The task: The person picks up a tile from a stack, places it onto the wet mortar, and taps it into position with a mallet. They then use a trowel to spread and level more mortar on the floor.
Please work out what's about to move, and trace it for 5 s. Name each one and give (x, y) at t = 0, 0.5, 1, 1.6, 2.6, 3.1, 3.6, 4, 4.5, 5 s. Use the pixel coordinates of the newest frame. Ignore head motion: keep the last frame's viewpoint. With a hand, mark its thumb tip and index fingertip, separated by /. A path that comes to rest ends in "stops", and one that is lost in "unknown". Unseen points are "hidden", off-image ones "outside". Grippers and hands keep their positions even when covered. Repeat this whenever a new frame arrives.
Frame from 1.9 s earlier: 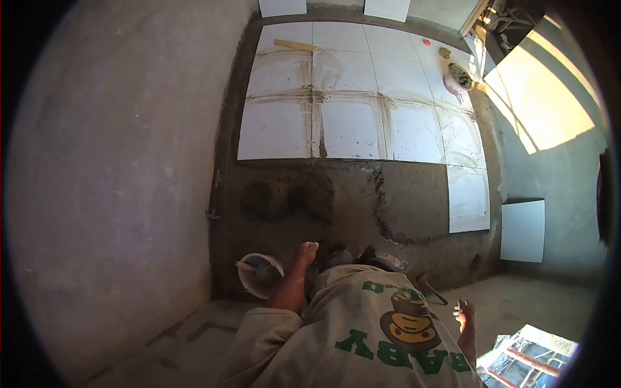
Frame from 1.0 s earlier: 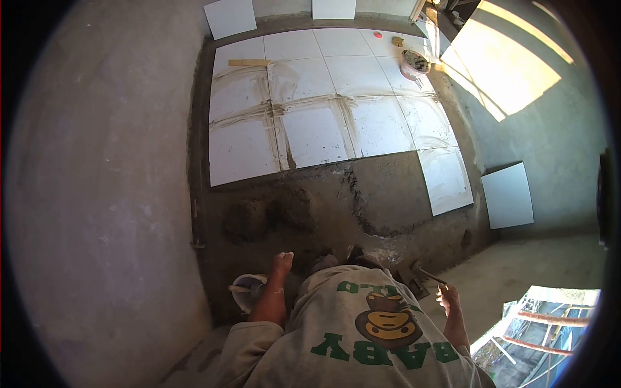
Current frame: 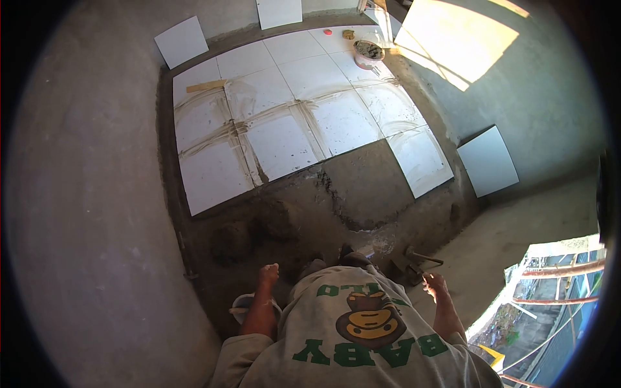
left hand: (276, 263)/(277, 268) (276, 261)/(276, 267) (276, 262)/(277, 267) (275, 261)/(276, 267) (277, 260)/(277, 266) (279, 255)/(279, 262) (292, 251)/(292, 257) (343, 232)/(340, 239) (381, 209)/(372, 214) (431, 187)/(420, 189)
right hand: (423, 275)/(424, 282) (420, 276)/(421, 283) (417, 275)/(418, 282) (415, 278)/(415, 286) (413, 276)/(412, 283) (412, 278)/(414, 283) (419, 268)/(419, 273) (443, 246)/(443, 252) (474, 234)/(470, 240) (484, 221)/(479, 226)

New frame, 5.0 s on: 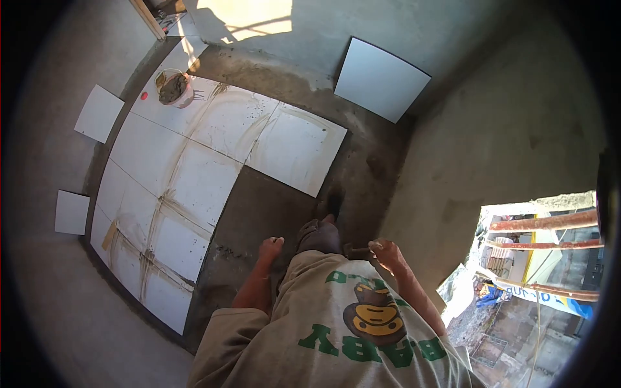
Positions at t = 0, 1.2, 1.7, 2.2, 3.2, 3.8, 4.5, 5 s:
left hand: (282, 238)/(277, 242) (313, 220)/(316, 220) (350, 182)/(349, 186) (349, 177)/(350, 180) (345, 178)/(348, 180) (353, 185)/(353, 184) (341, 191)/(344, 196) (342, 223)/(343, 223)
right hand: (371, 245)/(372, 247) (400, 91)/(403, 93) (377, 72)/(384, 76) (386, 75)/(391, 79) (378, 79)/(383, 83) (374, 79)/(379, 81) (375, 88)/(377, 88) (362, 99)/(367, 100)

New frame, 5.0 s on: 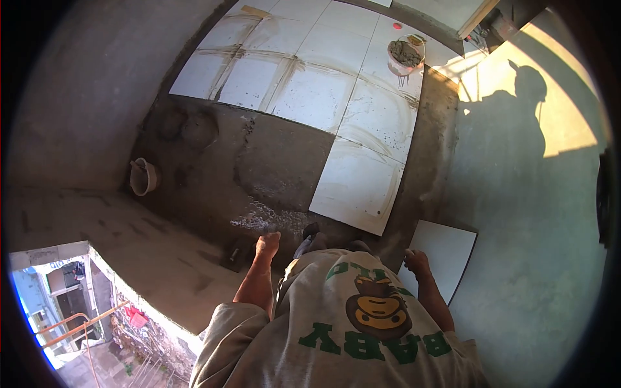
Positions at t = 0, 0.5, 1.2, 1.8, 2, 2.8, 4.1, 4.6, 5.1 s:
right hand: (406, 250)/(406, 256) (401, 246)/(402, 252) (397, 245)/(399, 252) (395, 244)/(398, 250) (395, 244)/(398, 251) (394, 245)/(398, 252) (396, 242)/(399, 248) stops

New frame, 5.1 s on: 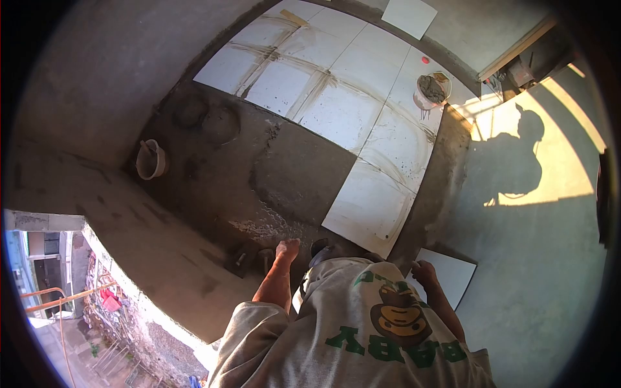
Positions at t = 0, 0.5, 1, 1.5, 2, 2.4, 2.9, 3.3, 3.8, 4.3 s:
left hand: (297, 244)/(295, 245) (296, 241)/(296, 243) (295, 244)/(294, 244) (291, 242)/(294, 242) (291, 242)/(289, 241) (294, 243)/(291, 243) (308, 235)/(307, 239) (341, 234)/(334, 234) (381, 228)/(379, 227) (440, 194)/(430, 194)
right hand: (412, 263)/(414, 269) (411, 261)/(412, 269) (409, 258)/(412, 264) (408, 265)/(411, 270) (407, 267)/(411, 270) (407, 269)/(410, 272) (415, 276)/(415, 280) (430, 283)/(428, 287) (445, 306)/(439, 311) (455, 282)/(452, 286)

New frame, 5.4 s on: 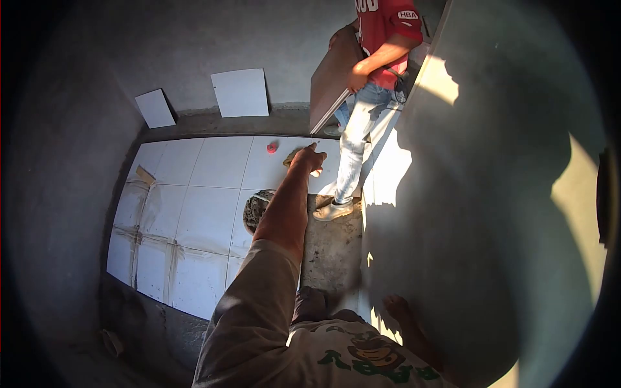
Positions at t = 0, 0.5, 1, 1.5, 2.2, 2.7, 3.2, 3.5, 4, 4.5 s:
left hand: (325, 156)/(311, 145) (315, 138)/(306, 133) (281, 228)/(278, 235) (297, 208)/(296, 209) (292, 232)/(290, 230) (286, 235)/(284, 233) (284, 232)/(283, 231) (286, 236)/(283, 234) (284, 239)/(281, 237) (293, 237)/(289, 236)
right hand: (383, 303)/(384, 302) (386, 295)/(385, 294) (381, 283)/(381, 284) (386, 228)/(384, 229) (385, 229)/(385, 229) (387, 221)/(387, 228) (388, 228)/(389, 232) (387, 223)/(388, 229) (386, 219)/(389, 225) (376, 208)/(379, 211)

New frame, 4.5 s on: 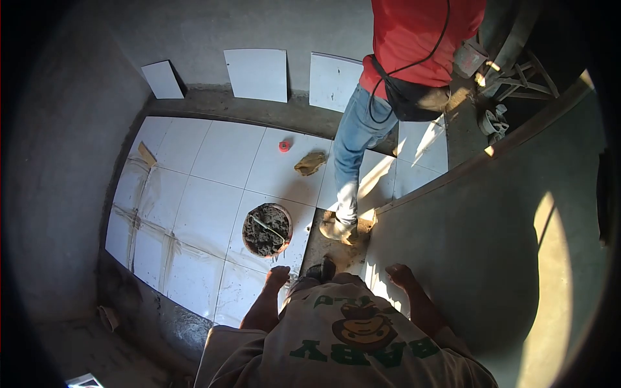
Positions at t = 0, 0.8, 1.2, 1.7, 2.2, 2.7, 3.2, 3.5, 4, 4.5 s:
left hand: (290, 274)/(287, 270) (300, 239)/(296, 235) (305, 211)/(302, 206) (280, 177)/(280, 183) (279, 213)/(283, 219) (297, 84)/(296, 90) (312, 57)/(306, 66) stops
right hand: (384, 272)/(387, 271) (399, 242)/(399, 245) (401, 207)/(403, 213) (405, 171)/(404, 173) (387, 120)/(390, 124) (385, 90)/(392, 93) (382, 87)/(383, 85) stops

